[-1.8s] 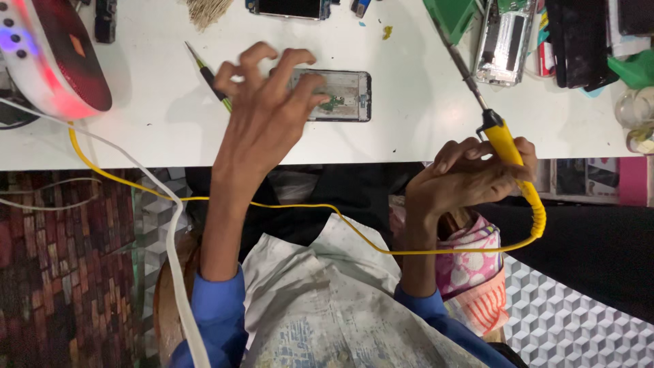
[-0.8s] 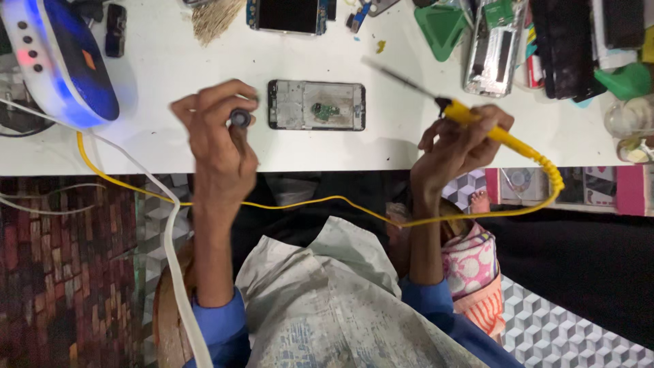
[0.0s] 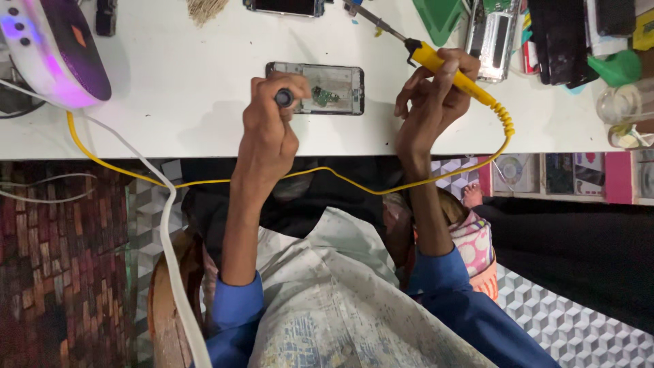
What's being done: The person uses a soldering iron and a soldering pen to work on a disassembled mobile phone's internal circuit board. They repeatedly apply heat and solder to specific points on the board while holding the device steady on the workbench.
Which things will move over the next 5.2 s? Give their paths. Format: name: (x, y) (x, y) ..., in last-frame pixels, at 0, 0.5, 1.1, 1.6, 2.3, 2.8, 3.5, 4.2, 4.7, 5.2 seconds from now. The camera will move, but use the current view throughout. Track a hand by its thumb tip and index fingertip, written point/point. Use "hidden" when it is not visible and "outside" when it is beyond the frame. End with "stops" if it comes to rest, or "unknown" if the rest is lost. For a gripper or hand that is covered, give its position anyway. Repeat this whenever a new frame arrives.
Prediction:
yellow soldering iron: (429, 59) outside outside outside (465, 57) (462, 99) (459, 104) (456, 107) (461, 113) (444, 109)
black and green screwdriver: (285, 98) (268, 106) (269, 103) (269, 107) (244, 97) (299, 84) (296, 78) (305, 71) (293, 76) (307, 76)
left hand: (279, 116)/(296, 91) (278, 107)/(276, 98) (279, 103)/(276, 92) (279, 110)/(276, 92) (249, 89)/(256, 88) (304, 83)/(312, 83) (305, 75)/(310, 73) (312, 69)/(321, 68) (301, 76)/(308, 73) (314, 77)/(320, 73)
right hand: (458, 66)/(440, 57) (431, 1)/outside outside outside (518, 73)/(478, 58) (504, 110)/(474, 93) (496, 115)/(472, 95) (489, 120)/(466, 103) (505, 117)/(473, 111) (481, 99)/(449, 110)

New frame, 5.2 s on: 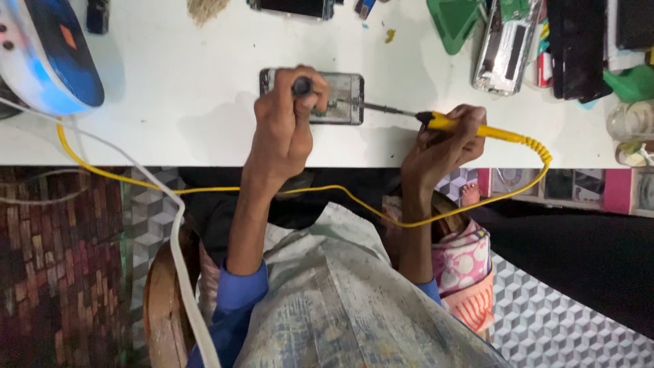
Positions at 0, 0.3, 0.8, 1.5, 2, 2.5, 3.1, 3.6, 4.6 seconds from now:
yellow soldering iron: (443, 123) (442, 120) (440, 121) (441, 121) (438, 122) (439, 122) (428, 124) (416, 111) (391, 100)
black and green screwdriver: (305, 89) (307, 90) (312, 92) (308, 93) (314, 95) (312, 92) (316, 96) (307, 94) (305, 93)
left hand: (312, 91)/(318, 85) (315, 89)/(321, 83) (321, 93)/(327, 88) (316, 92)/(327, 82) (322, 94)/(332, 86) (317, 88)/(333, 79) (323, 92)/(335, 77) (310, 92)/(329, 79) (301, 97)/(316, 91)
right hand: (482, 115)/(449, 123) (480, 112)/(446, 119) (478, 111)/(445, 121) (478, 111)/(447, 120) (474, 111)/(445, 121) (476, 110)/(446, 121) (471, 103)/(434, 118) (439, 78)/(416, 115) (361, 88)/(367, 95)

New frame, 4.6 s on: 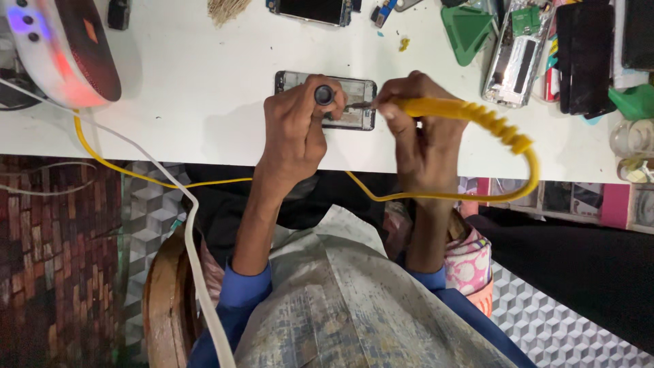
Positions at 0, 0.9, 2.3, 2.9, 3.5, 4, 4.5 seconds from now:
yellow soldering iron: (411, 106) (443, 94) (427, 100) (446, 105) (468, 70) (412, 85) (442, 22)
black and green screwdriver: (324, 96) (322, 96) (316, 78) (318, 82) (319, 80) hidden hidden
left hand: (319, 100)/(334, 95) (323, 88)/(334, 100) (320, 78)/(329, 84) (320, 79)/(331, 87) (322, 76)/(334, 81) (357, 261)/(371, 259) (346, 275)/(360, 260)
right hand: (383, 93)/(386, 101) (417, 86)/(419, 93) (400, 90)/(401, 98) (445, 84)/(423, 100) (484, 80)/(490, 74) (410, 100)/(426, 97) (449, 38)/(462, 30)

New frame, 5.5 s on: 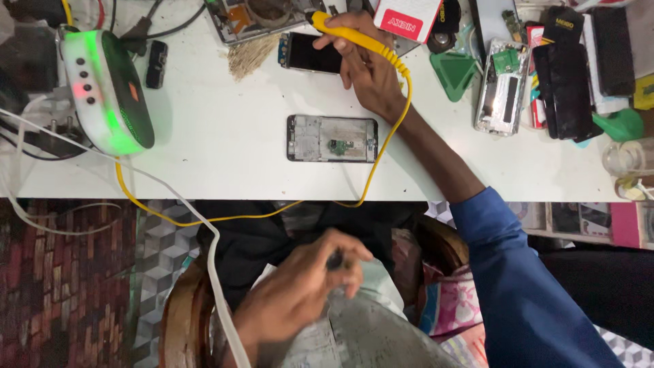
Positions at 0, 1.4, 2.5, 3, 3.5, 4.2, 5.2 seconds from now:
yellow soldering iron: (332, 28) (443, 163) (442, 164) (450, 154) (433, 166) stops
black and green screwdriver: (336, 260) (303, 141) (308, 139) (304, 137) (309, 138) stops
left hand: (336, 281)/(359, 254) (312, 137)/(318, 135) (319, 135)/(324, 133) (316, 138)/(322, 132) (324, 139)/(326, 135) stops
right hand: (340, 40)/(333, 29) (483, 162)/(455, 160) (485, 166)/(452, 159) (462, 165)/(453, 150) (464, 171)/(439, 167) (458, 168)/(436, 170) (457, 171)/(435, 172)

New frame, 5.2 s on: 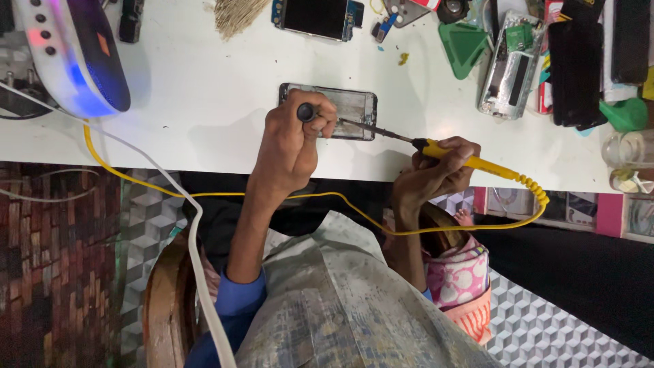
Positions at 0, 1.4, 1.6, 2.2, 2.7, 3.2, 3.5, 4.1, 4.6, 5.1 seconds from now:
yellow soldering iron: (438, 150) (437, 148) (433, 147) (431, 146) (427, 148) (424, 148) (425, 148) (435, 148) (459, 131) (477, 7)
black and green screwdriver: (308, 112) (305, 111) (306, 112) (308, 118) (277, 109) (283, 97) (285, 96) (287, 87) (289, 95) (275, 87)
small green circuit board: (337, 123) (336, 120) (334, 121) (328, 125) (322, 128) (320, 132) (320, 134) (327, 127) (336, 122) (336, 122)
left hand: (322, 114)/(326, 110) (317, 111)/(325, 108) (317, 112)/(325, 108) (313, 117)/(327, 112) (282, 121)/(303, 103) (289, 107)/(306, 93) (291, 106)/(310, 93) (294, 95)/(314, 83) (297, 98)/(311, 95) (286, 89)/(291, 80)
right hand: (469, 155)/(443, 154) (471, 149)/(444, 149) (467, 149)/(441, 149) (465, 150)/(439, 148) (463, 147)/(438, 148) (457, 143)/(431, 146) (457, 143)/(432, 146) (472, 151)/(442, 146) (492, 133)/(463, 124) outside

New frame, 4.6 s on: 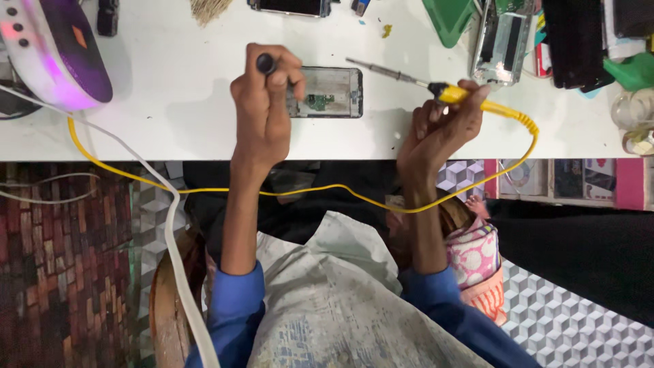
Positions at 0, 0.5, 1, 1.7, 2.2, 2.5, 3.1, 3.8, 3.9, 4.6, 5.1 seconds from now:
yellow soldering iron: (455, 95) outside outside outside (474, 56) (453, 118) (438, 106) (428, 108) (427, 106) (428, 110) (423, 109)
black and green screwdriver: (270, 66) (253, 58) (258, 66) (259, 66) (250, 62) (270, 76) (272, 70) (277, 74) (277, 73) (270, 70) (268, 70)
small green circuit board: (318, 101) (318, 101) (318, 101) (318, 101) (318, 101) (318, 101) (315, 90) (313, 90) stops
left hand: (276, 67)/(294, 66) (263, 57)/(271, 52) (264, 59)/(281, 57) (266, 65)/(281, 59) (254, 65)/(274, 57) (277, 76)/(291, 71) (282, 72)/(294, 66) (288, 70)/(295, 73) (288, 69)/(295, 70) (277, 68)/(288, 69) (277, 68)/(288, 66)
right hand: (490, 94)/(460, 88) outside outside outside (518, 59)/(483, 53) (492, 120)/(464, 115) (481, 97)/(449, 105) (469, 103)/(441, 110) (463, 105)/(438, 109) (471, 106)/(442, 111) (463, 107)/(432, 111)

